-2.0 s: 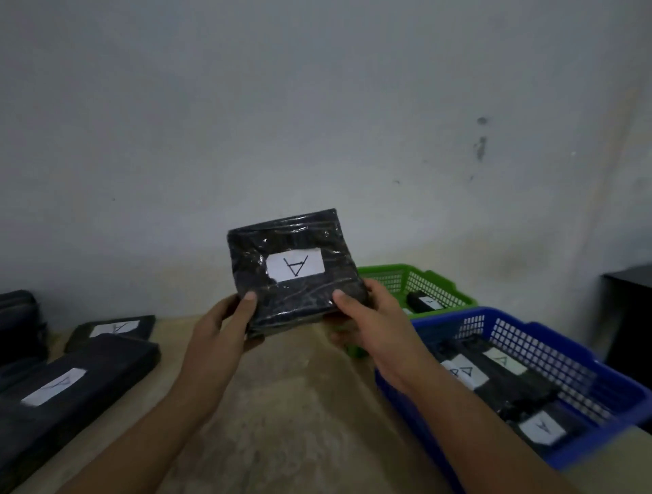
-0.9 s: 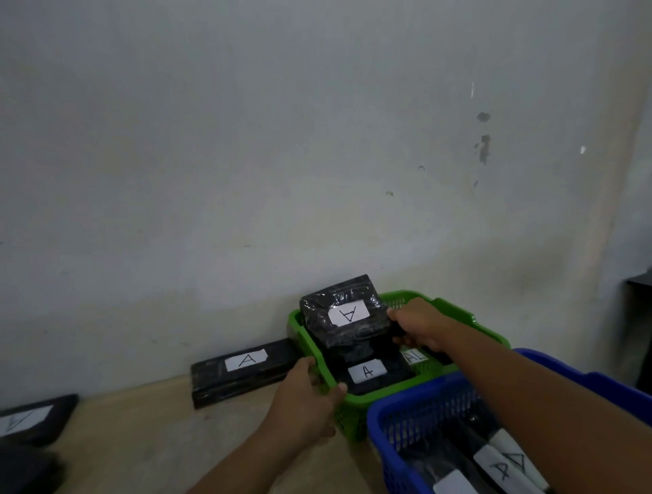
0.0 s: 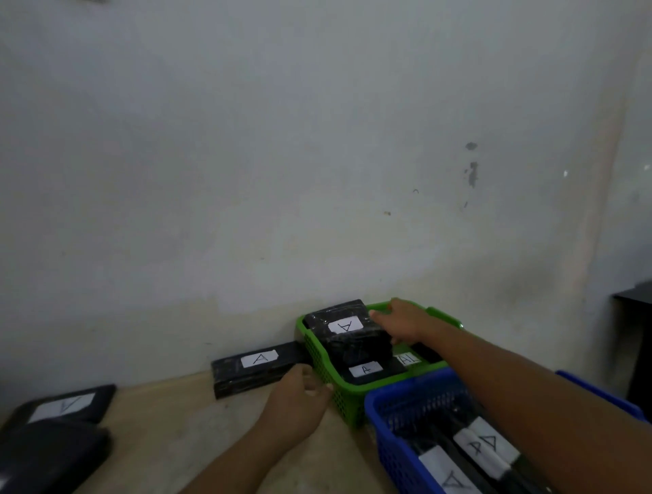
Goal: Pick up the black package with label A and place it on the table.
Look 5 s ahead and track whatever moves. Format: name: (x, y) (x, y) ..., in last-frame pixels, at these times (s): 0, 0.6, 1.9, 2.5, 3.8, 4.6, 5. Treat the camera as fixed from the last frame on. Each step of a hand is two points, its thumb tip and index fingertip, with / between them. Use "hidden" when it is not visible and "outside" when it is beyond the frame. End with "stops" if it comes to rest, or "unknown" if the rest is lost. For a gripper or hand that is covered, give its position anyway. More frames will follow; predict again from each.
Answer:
glossy square black package labeled A: (346, 330) (336, 341) stops
long flat black package labeled A: (43, 463) (43, 463) (187, 417) (195, 427) outside outside (191, 450)
left hand: (329, 380)/(315, 367) outside outside outside outside outside outside
right hand: (368, 312)/(387, 311) (129, 458)/(162, 446) outside outside outside (236, 462)/outside outside

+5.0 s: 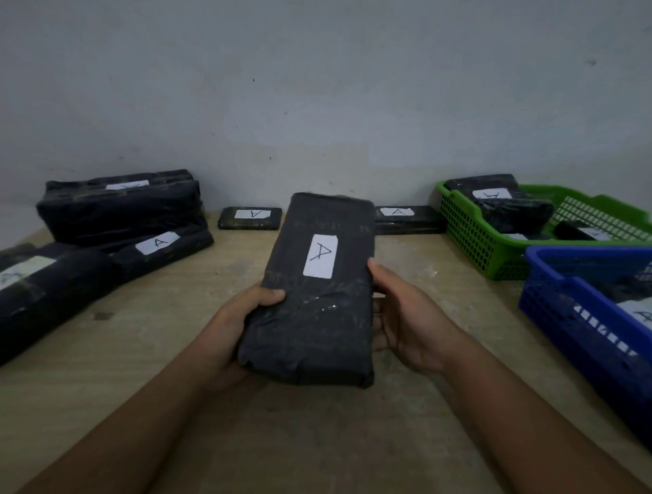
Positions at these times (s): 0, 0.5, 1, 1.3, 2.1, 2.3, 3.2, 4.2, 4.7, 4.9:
long flat black package labeled A: (318, 282) (330, 266) (346, 264) (347, 265) (337, 266) (337, 269) (320, 289) (330, 268) (325, 267) (319, 270)
left hand: (288, 305)/(310, 295) (292, 280)/(279, 254) (339, 319)/(272, 245) (327, 319)/(265, 242) (234, 256)/(245, 242) (251, 268)/(253, 247) (235, 248)/(260, 261) (253, 281)/(255, 257) (267, 275)/(242, 242) (276, 280)/(244, 250)
right hand: (364, 263)/(338, 284) (353, 283)/(351, 282) (344, 273)/(347, 267) (336, 275)/(326, 276) (437, 234)/(404, 236) (431, 238)/(404, 235) (406, 241)/(373, 254) (419, 262)/(392, 255) (415, 262)/(395, 239) (396, 259)/(390, 245)

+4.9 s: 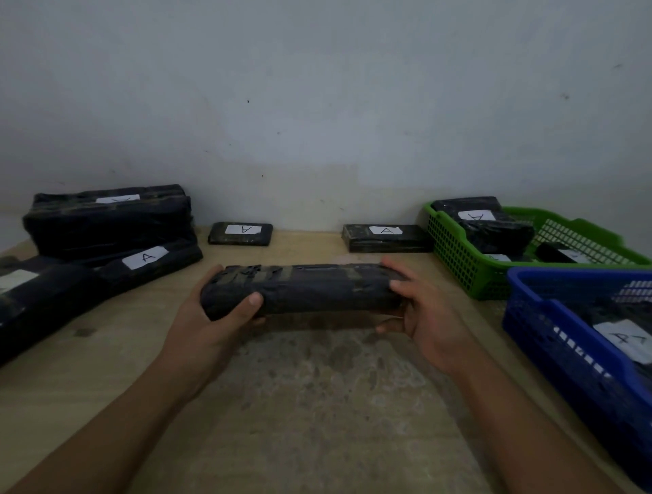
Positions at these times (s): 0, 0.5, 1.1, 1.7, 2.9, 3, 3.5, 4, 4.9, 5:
long flat black package labeled A: (306, 289) (309, 293) (303, 282) (347, 279) (390, 262) stops
left hand: (262, 299)/(232, 268) (256, 293)/(233, 272) (238, 298)/(222, 267) (270, 279)/(280, 280) (345, 277)/(335, 248) (343, 279)/(335, 246) (329, 286)/(317, 259) (185, 277)/(180, 257) (207, 255)/(199, 231) (207, 253)/(198, 229)
right hand: (382, 280)/(376, 264) (368, 291)/(378, 269) (373, 289)/(383, 257) (445, 263)/(426, 260) (424, 282)/(446, 274) (419, 283)/(445, 272) (419, 295)/(422, 285) (255, 287)/(259, 274) (244, 228)/(266, 222) (251, 228)/(270, 222)

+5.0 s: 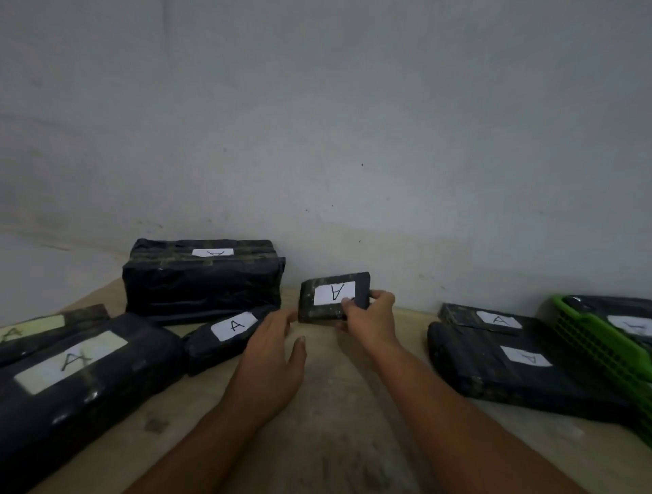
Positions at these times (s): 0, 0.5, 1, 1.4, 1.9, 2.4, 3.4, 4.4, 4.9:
small flat black package labeled A: (334, 296) (478, 481) outside (476, 480) (476, 468) (473, 455) (481, 452) outside outside
left hand: (305, 334)/(297, 301) (411, 423)/(420, 408) (419, 446)/(436, 449) (413, 468)/(443, 439) (418, 481)/(422, 414) (414, 474)/(432, 437) outside/(427, 419) (426, 469)/(452, 469) (433, 464)/outside
right hand: (347, 303)/(368, 297) (507, 491)/(480, 459) (533, 456)/(496, 479) (529, 465)/(476, 474) (527, 493)/(488, 470) outside/(481, 453) outside/(487, 446) (533, 469)/(502, 492) (505, 481)/outside

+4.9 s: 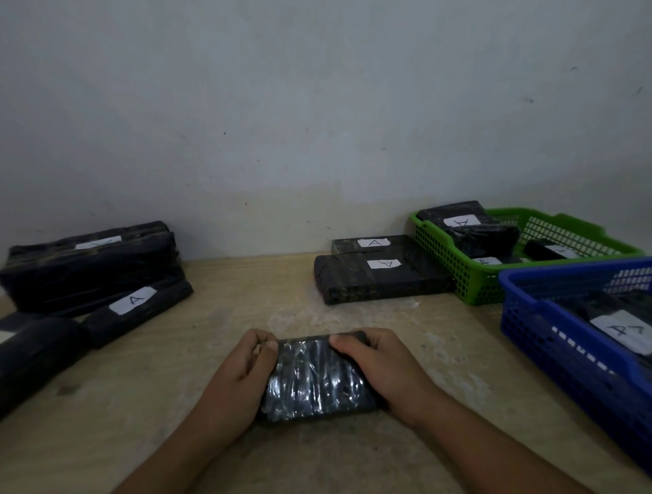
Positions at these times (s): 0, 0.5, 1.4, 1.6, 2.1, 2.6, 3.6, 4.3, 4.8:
small flat black package labeled A: (319, 376) (312, 371) (300, 378) (305, 386) (325, 339) (331, 323) (318, 343) (305, 340) (326, 338)
left hand: (277, 342)/(282, 363) (284, 347)/(300, 355) (285, 354)/(305, 365) (293, 354)/(308, 368) (277, 345)/(294, 359) (287, 348)/(300, 328) (297, 366)/(271, 306) (275, 342)/(284, 330) (282, 344)/(285, 326)
right hand: (326, 338)/(329, 361) (333, 328)/(322, 341) (334, 327)/(324, 358) (343, 326)/(338, 364) (367, 304)/(350, 326) (374, 291)/(323, 313) (332, 365)/(330, 309) (330, 335)/(313, 349) (354, 316)/(353, 333)

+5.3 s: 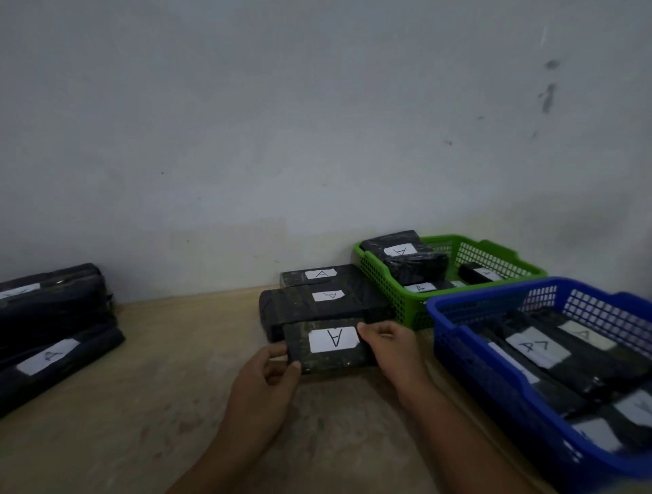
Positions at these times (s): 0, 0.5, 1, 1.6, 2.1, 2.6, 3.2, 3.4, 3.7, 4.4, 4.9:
small flat black package labeled A: (331, 344) (360, 345) (369, 336) stops
thick black package with yellowish A label: outside outside outside outside outside outside (30, 373) (194, 373) (277, 388) (281, 391) (267, 378)
left hand: (304, 364)/(302, 350) (339, 357)/(332, 351) (360, 374)/(347, 342) (206, 412)/(215, 397) outside outside outside (104, 413)/(88, 378) (210, 375)/(224, 365) (221, 384)/(236, 369) (204, 395)/(222, 370)
right hand: (362, 325)/(366, 335) (372, 337)/(379, 333) (375, 341)/(380, 335) (273, 369)/(275, 358) outside outside (166, 339)/(172, 348) (250, 340)/(251, 339) (323, 373)/(318, 346) (326, 346)/(308, 364) (313, 384)/(298, 359)

